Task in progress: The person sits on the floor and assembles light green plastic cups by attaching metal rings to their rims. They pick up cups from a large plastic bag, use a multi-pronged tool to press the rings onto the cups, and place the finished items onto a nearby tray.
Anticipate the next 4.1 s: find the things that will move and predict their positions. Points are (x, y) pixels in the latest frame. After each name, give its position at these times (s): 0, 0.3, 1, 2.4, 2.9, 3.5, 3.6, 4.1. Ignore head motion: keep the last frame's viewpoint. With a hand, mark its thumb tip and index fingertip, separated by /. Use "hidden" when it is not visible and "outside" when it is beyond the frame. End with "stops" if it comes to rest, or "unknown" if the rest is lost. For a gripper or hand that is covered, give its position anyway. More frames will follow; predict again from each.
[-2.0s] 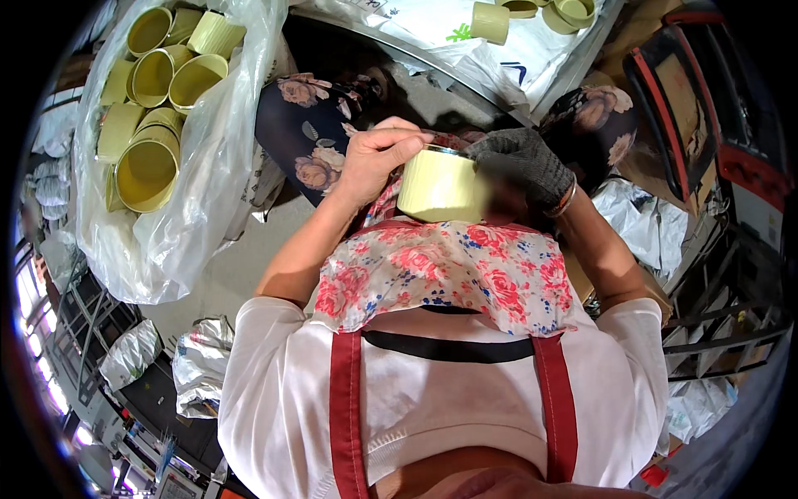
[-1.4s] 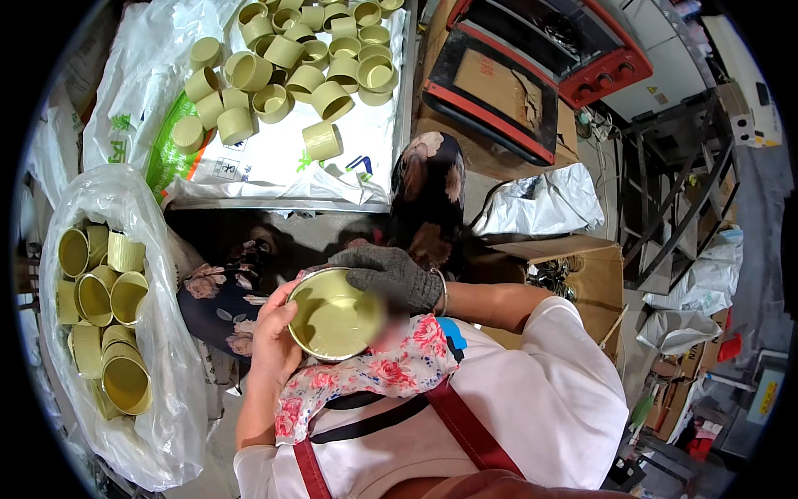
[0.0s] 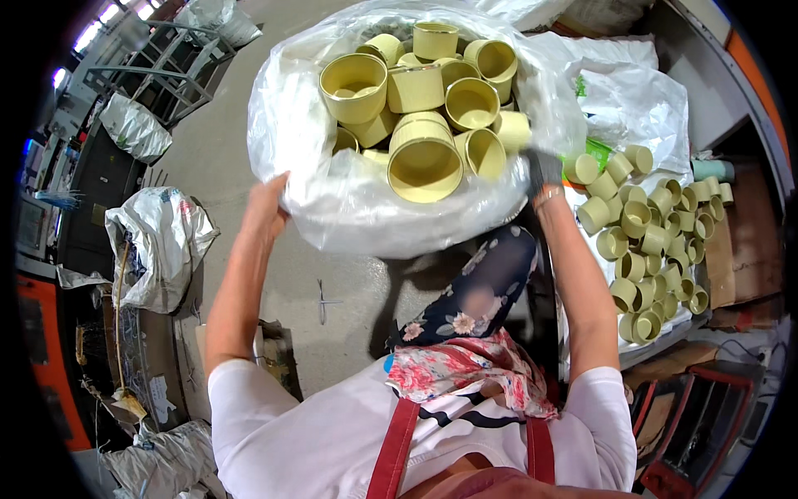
large clear plastic bag of cups: (411, 131) (406, 102) (402, 154) (399, 133) (402, 171) (414, 149) (410, 148) (425, 66)
white printed woven sack: (368, 210) (368, 210) (388, 260) (399, 219) (434, 244) (419, 245) (420, 246) (399, 177)
left hand: (277, 170)/(279, 170) (194, 79)/(195, 81) (272, 205)/(279, 197) (358, 232)/(345, 230) (390, 233)/(388, 220) (445, 231)/(443, 216) (453, 223)/(452, 209) (460, 66)/(482, 40)
right hand: (519, 158)/(519, 151) (565, 136)/(554, 102) (510, 171)/(518, 151) (459, 197)/(451, 165) (510, 216)/(502, 192) (505, 244)/(494, 228) (501, 245)/(490, 225) (513, 164)/(508, 129)

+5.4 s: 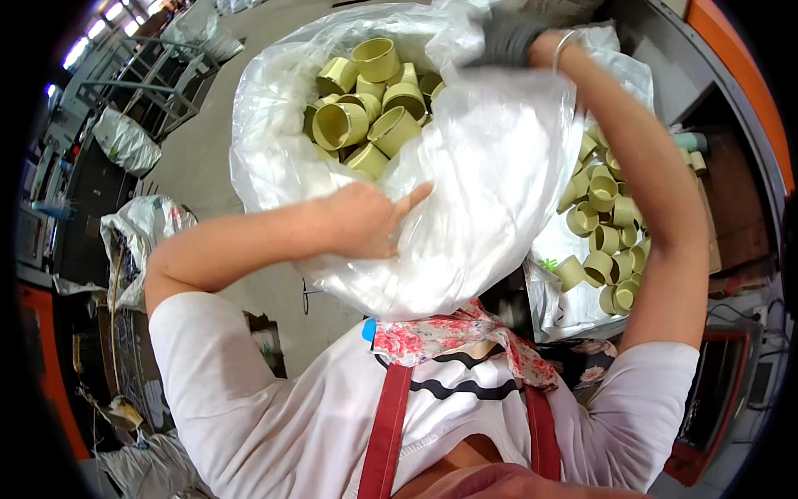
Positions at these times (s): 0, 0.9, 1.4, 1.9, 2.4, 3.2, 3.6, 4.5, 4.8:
large clear plastic bag of cups: (405, 156) (406, 82) (373, 29) (381, 130) (368, 154) (447, 106) (505, 122) (517, 122) (517, 122)
white printed woven sack: hidden (363, 216) (375, 167) (371, 253) hidden hidden (339, 241) stops
left hand: (386, 242)/(418, 182) outside/(152, 9) unknown
right hand: (486, 47)/(492, 22) outside outside (452, 186)/(441, 122) (459, 182)/(436, 128) (488, 179)/(490, 161) (695, 369)/(704, 367) (697, 394)/(697, 397) (713, 389)/(710, 387)

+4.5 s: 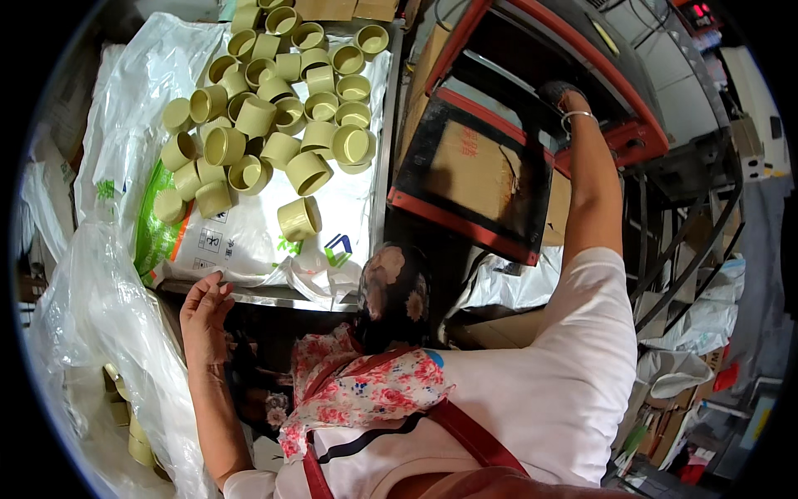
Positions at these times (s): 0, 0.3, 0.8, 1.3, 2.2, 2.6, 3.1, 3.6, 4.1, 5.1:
bunch of metal rings: hidden (542, 76) (555, 96) (551, 97) (479, 168) (308, 179) (283, 344) (280, 353) hidden hidden
light green plastic cup: (224, 146) (224, 146) (224, 146) (224, 146) (224, 147) (255, 213) (290, 405) (289, 413) (304, 410) (306, 415)
left hand: (209, 288)/(212, 277) (212, 296)/(216, 287) (233, 284)/(238, 278) (230, 289)/(234, 284) (242, 167)/(240, 157) (242, 218)/(242, 210) (283, 374)/(263, 344) (283, 381)/(273, 367) (283, 386)/(287, 381) (290, 396)/(293, 385)
right hand: (539, 85)/(543, 84) (548, 62)/(542, 65) (575, 76)/(579, 81) (557, 83)/(565, 86) (482, 209)/(481, 193) (326, 195)/(327, 194) (314, 359)/(311, 353) (309, 368)/(308, 362) (296, 362)/(303, 356) (293, 379)/(294, 372)

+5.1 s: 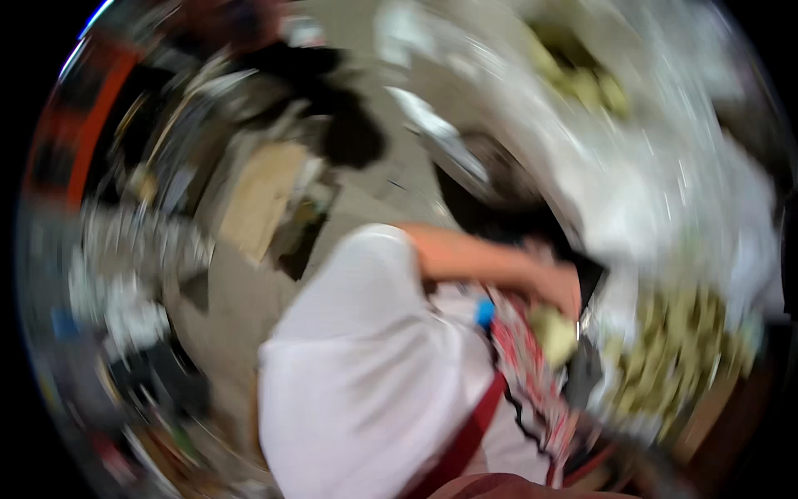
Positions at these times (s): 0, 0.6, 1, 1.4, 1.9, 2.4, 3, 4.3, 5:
bunch of metal rings: hidden (592, 326) (593, 328) (593, 345) (602, 374) (653, 440) hidden (575, 338) (577, 332)
light green plastic cup: (552, 334) (578, 320) (581, 340) (587, 375) (624, 350) hidden hidden hidden hidden
light green plastic cup: (642, 328) (642, 328) (642, 328) (642, 328) (642, 328) (642, 328) (624, 323) (546, 335) (544, 329)
left hand: (561, 314)/(563, 315) (572, 286)/(574, 295) (583, 295)/(579, 302) (585, 327)/(578, 318) (621, 261)/(638, 253) (680, 239)/(698, 230) (629, 264)/(634, 259) (560, 336)/(572, 332) (564, 309)/(566, 308)
right hand: (578, 330)/(578, 328) (565, 347)/(564, 344) (579, 342)/(574, 334) (565, 348)/(567, 343) (596, 382)/(609, 378) (634, 442)/(649, 436) (622, 321)/(620, 324) (562, 356)/(562, 351) (546, 359)/(553, 357)

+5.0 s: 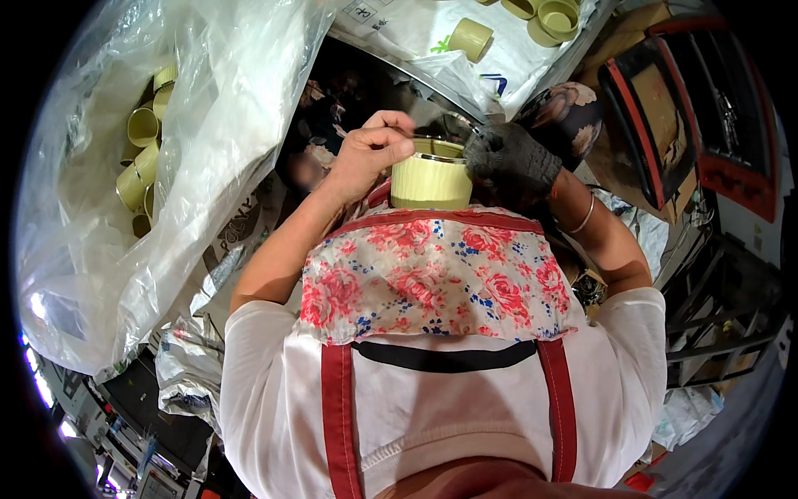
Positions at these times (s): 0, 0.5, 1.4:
left hand: (409, 147)/(415, 137) (411, 136)/(424, 139) (259, 78)/(253, 49)
right hand: (473, 177)/(475, 164) (464, 144)/(460, 148) (533, 25)/(534, 27)

